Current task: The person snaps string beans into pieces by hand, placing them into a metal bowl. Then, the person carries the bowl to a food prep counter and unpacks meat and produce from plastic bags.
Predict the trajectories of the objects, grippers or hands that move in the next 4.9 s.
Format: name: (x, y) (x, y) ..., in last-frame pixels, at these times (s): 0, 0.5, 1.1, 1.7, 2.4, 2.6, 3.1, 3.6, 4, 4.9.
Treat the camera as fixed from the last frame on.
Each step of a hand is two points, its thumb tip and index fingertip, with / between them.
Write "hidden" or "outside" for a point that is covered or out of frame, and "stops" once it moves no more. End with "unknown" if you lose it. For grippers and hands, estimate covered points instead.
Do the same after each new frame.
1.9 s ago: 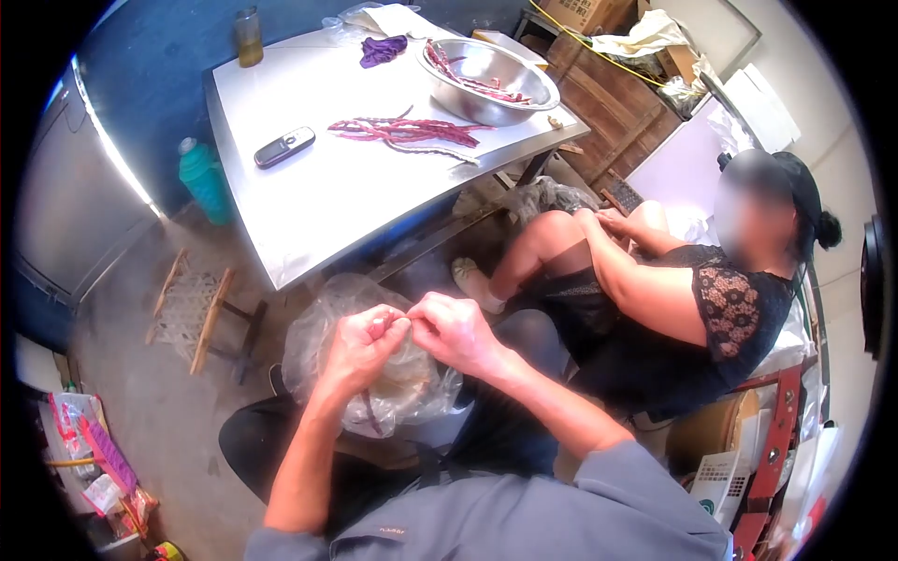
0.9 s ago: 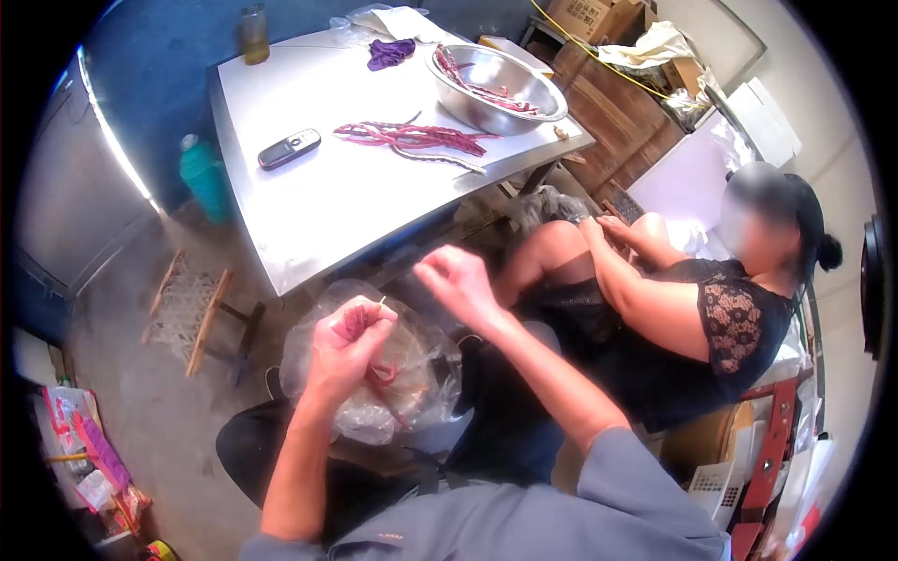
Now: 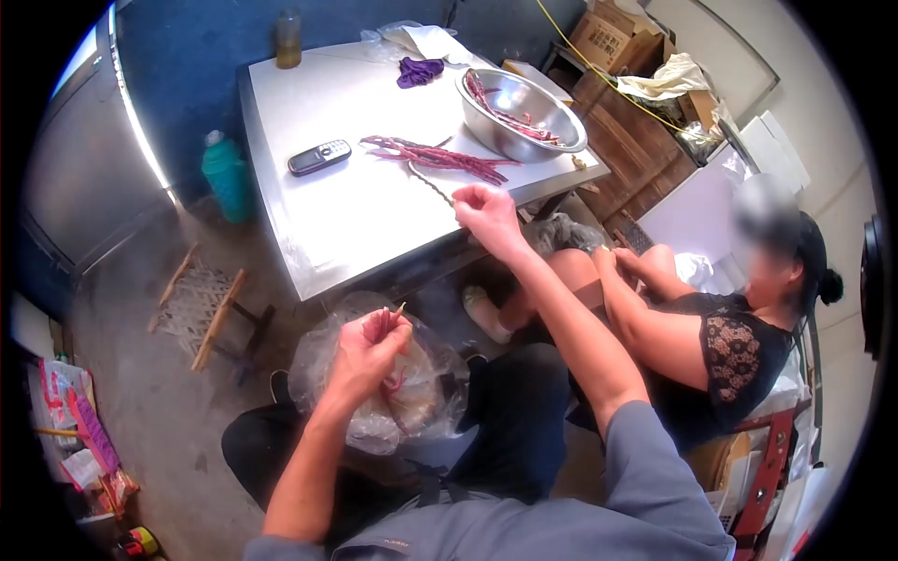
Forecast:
pale green string bean: (431, 184) (407, 146) (389, 118) (406, 344) (392, 378) (383, 396) (377, 418) (376, 407) (377, 393) (376, 390)
left hand: (407, 328)/(408, 332) (399, 316)/(402, 319) (398, 312)/(401, 314) (425, 330)/(429, 323) (416, 326)/(422, 335) (415, 326)/(420, 337) (423, 338)/(420, 352) (413, 329)/(417, 334) (407, 331)/(405, 323) (407, 324)/(403, 326)
right hand: (458, 195)/(456, 193) (471, 152)/(468, 147) (471, 157)/(466, 152) (437, 305)/(427, 301) (444, 315)/(433, 313) (445, 320)/(436, 319) (445, 337)/(447, 335) (448, 329)/(455, 339) (477, 261)/(479, 258) (499, 151)/(497, 158)

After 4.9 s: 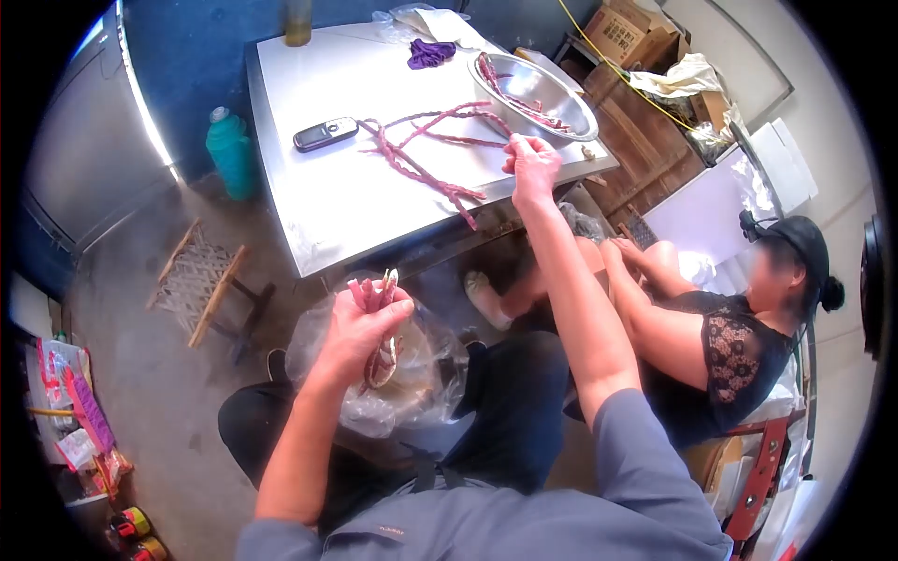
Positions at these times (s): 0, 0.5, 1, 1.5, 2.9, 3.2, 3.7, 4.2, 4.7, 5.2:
bunch of red string beans: (376, 317) (375, 316) (372, 313) (373, 311) (344, 304) (343, 302) (341, 300) (312, 295) (415, 357) (404, 352)
pale green string bean: (375, 372) (385, 364) (386, 361) (416, 353) (386, 335) (382, 333) (382, 334) (354, 326) hidden hidden
long red string bean: (421, 175) (421, 175) (413, 188) (393, 246) (405, 308) (409, 307) (414, 300) (470, 289) (436, 380) (420, 373)
pinkish red string bean: (443, 116) (424, 147) stops
left hand: (409, 305)/(405, 306) (406, 302)/(404, 305) (401, 295)/(401, 295) (391, 282)/(395, 270) (355, 268)/(354, 261) (355, 267)/(355, 262) (352, 265)/(349, 262) (313, 258)/(310, 248) (445, 336)/(452, 332) (439, 339)/(444, 333)
right hand: (510, 135)/(507, 142) (464, 202)/(479, 201) (454, 230)/(459, 226) (416, 316)/(420, 308) (484, 343)/(477, 340) (499, 324)/(488, 327) (517, 313)/(502, 313) (537, 299)/(534, 293) (451, 333)/(449, 324) (458, 331)/(452, 326)

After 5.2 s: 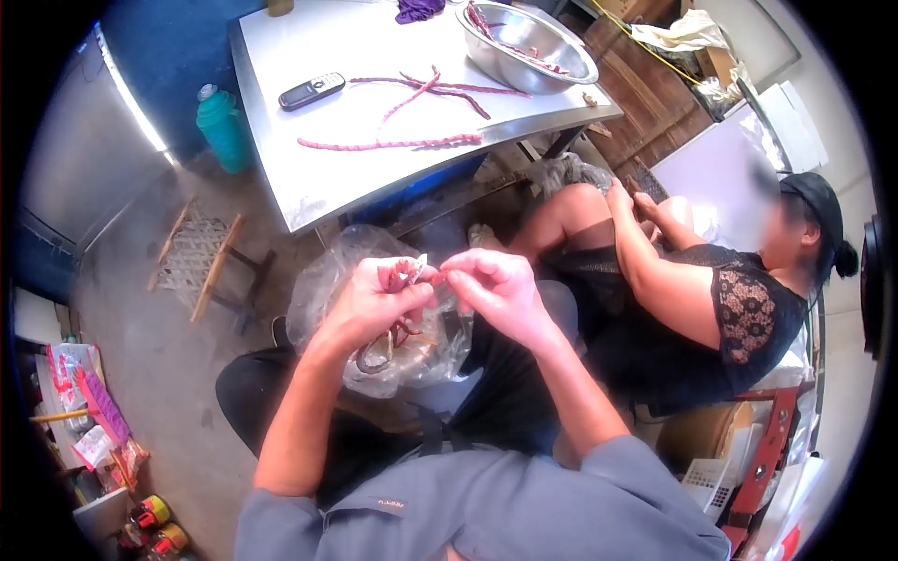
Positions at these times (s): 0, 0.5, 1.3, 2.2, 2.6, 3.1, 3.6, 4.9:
bunch of red string beans: (397, 302) (391, 296) (385, 282) (411, 307) (404, 303) (401, 305) (399, 296) (404, 307)
long red string bean: (410, 320) (408, 288) hidden hidden hidden hidden hidden hidden
long red string bean: (390, 144) (390, 144) (390, 144) (404, 237) (430, 334) (428, 299) hidden hidden
left hand: (432, 286)/(438, 279) (431, 292)/(425, 302) (412, 280)/(411, 268) (444, 281)/(454, 269) (430, 282)/(442, 271) (432, 287)/(438, 280) (429, 287)/(432, 286) (425, 316)/(413, 325)
right hand: (453, 276)/(446, 271) (445, 294)/(444, 289) (471, 152)/(474, 131) (468, 285)/(472, 273) (456, 272)/(447, 253) (452, 277)/(446, 267) (446, 286)/(443, 279) (444, 314)/(455, 311)

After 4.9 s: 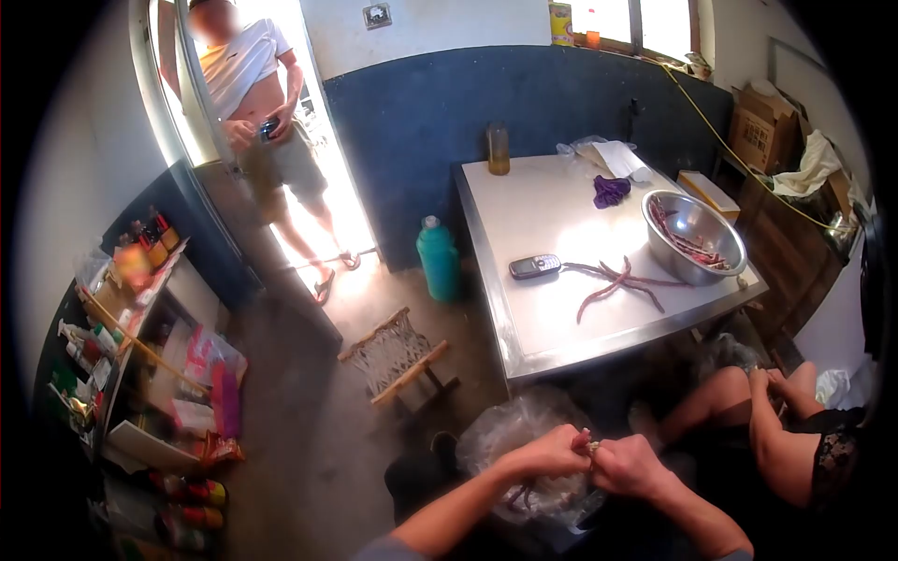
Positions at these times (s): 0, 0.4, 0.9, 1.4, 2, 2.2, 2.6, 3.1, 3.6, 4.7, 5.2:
bunch of red string beans: (572, 452) (568, 439) (561, 428) (556, 423) (542, 414) (545, 410) (544, 412) (550, 413) (557, 426) (572, 435) (573, 439)
pinkish red string bean: (606, 290) (606, 290) (606, 290) (603, 289) (602, 363) (562, 428) (581, 416) (574, 437) (568, 433) hidden hidden
left hand: (585, 461)/(574, 466) (587, 444)/(591, 438) (584, 418)/(587, 413) (582, 419)/(582, 418) (558, 390)/(563, 386) (554, 387)/(560, 378) (555, 390)/(565, 375) (561, 390)/(563, 383) (580, 408)/(578, 402) (596, 421)/(590, 426) (592, 433)/(592, 438)
right hand: (599, 463)/(608, 462) (584, 450)/(591, 449) (617, 374)/(614, 376) (607, 279)/(617, 299) (605, 378)/(606, 382) (575, 443)/(579, 441) (585, 446)/(586, 449) (581, 455)/(580, 459) (599, 415)/(598, 404) (599, 418)/(597, 422) (604, 436)/(606, 431)

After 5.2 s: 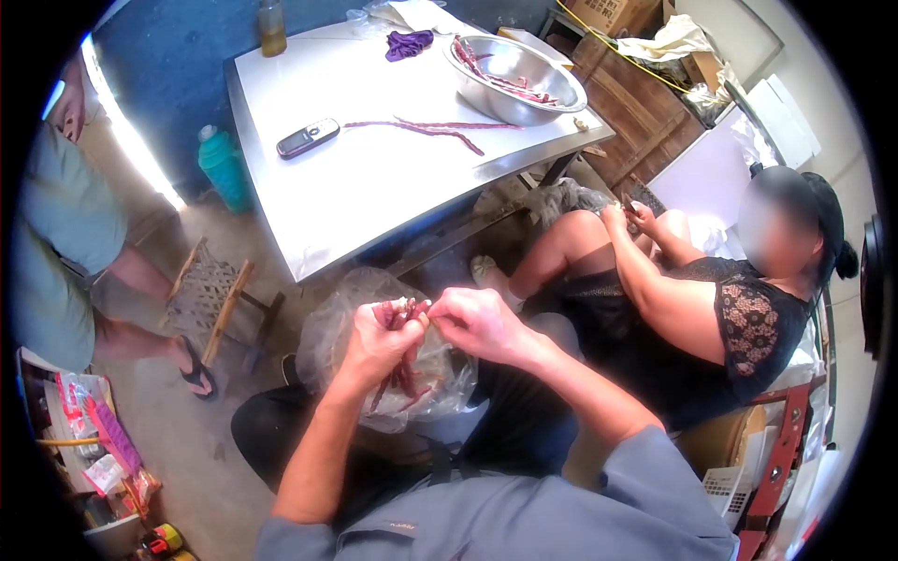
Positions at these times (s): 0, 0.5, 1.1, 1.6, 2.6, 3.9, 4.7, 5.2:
bunch of red string beans: (401, 337) (400, 339) (396, 340) (375, 328) (380, 325) (397, 332) (399, 336) (373, 322)
dark red string bean: (422, 130) (422, 130) (422, 130) (422, 130) (467, 257) (424, 318) hidden hidden
left hand: (421, 322)/(425, 328) (422, 330)/(422, 336) (425, 338)/(429, 338) (404, 318)/(399, 305) (401, 301)/(406, 298) (420, 330)/(419, 331) (422, 316)/(422, 309) (383, 291)/(385, 281)
right hand: (440, 321)/(439, 315) (443, 328)/(446, 325) (444, 333)/(451, 329) (486, 202)/(492, 200) (552, 242)/(550, 235) (451, 329)/(448, 323) (446, 290)/(446, 302) (428, 317)/(426, 316)

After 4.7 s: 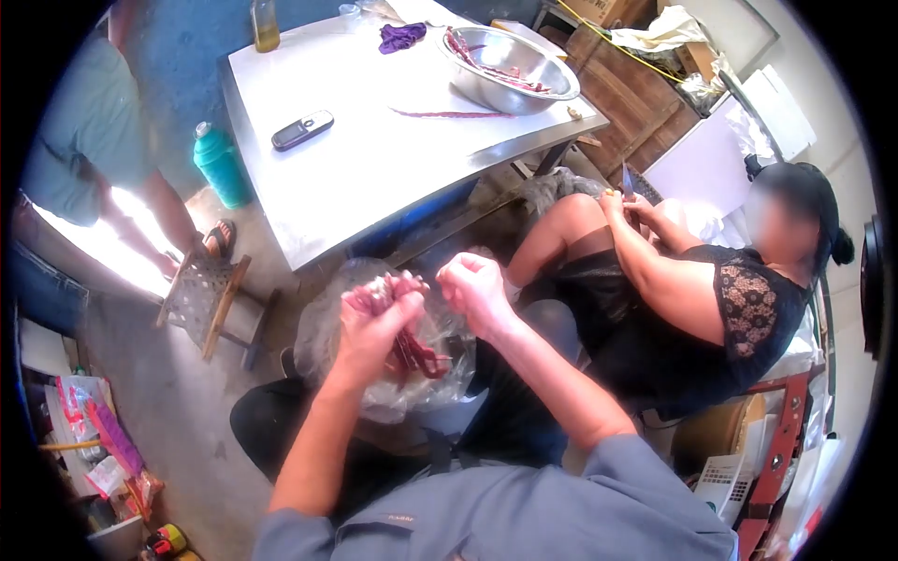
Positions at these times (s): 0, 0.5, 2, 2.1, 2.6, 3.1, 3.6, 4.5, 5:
bunch of red string beans: (396, 320) (369, 305) (357, 301) (360, 297) (365, 301) (368, 304) (392, 318) (372, 304) (374, 306)
slender red string bean: (448, 114) (448, 114) (406, 274) (388, 304) (382, 309) (399, 284) (416, 310) hidden hidden
left hand: (418, 299)/(417, 292) (379, 274)/(381, 264) (358, 263)/(361, 258) (366, 262)/(376, 256) (373, 269)/(377, 265) (401, 296)/(401, 290) (411, 320)/(411, 310) (382, 270)/(384, 266) (373, 267)/(379, 256)
right hand: (441, 274)/(442, 287) (425, 303)/(422, 302) (430, 294)/(425, 288) (422, 339)/(416, 334) (426, 339)/(417, 330) (423, 279)/(415, 267) (436, 317)/(446, 311) (417, 301)/(418, 296) (380, 354)/(372, 327)

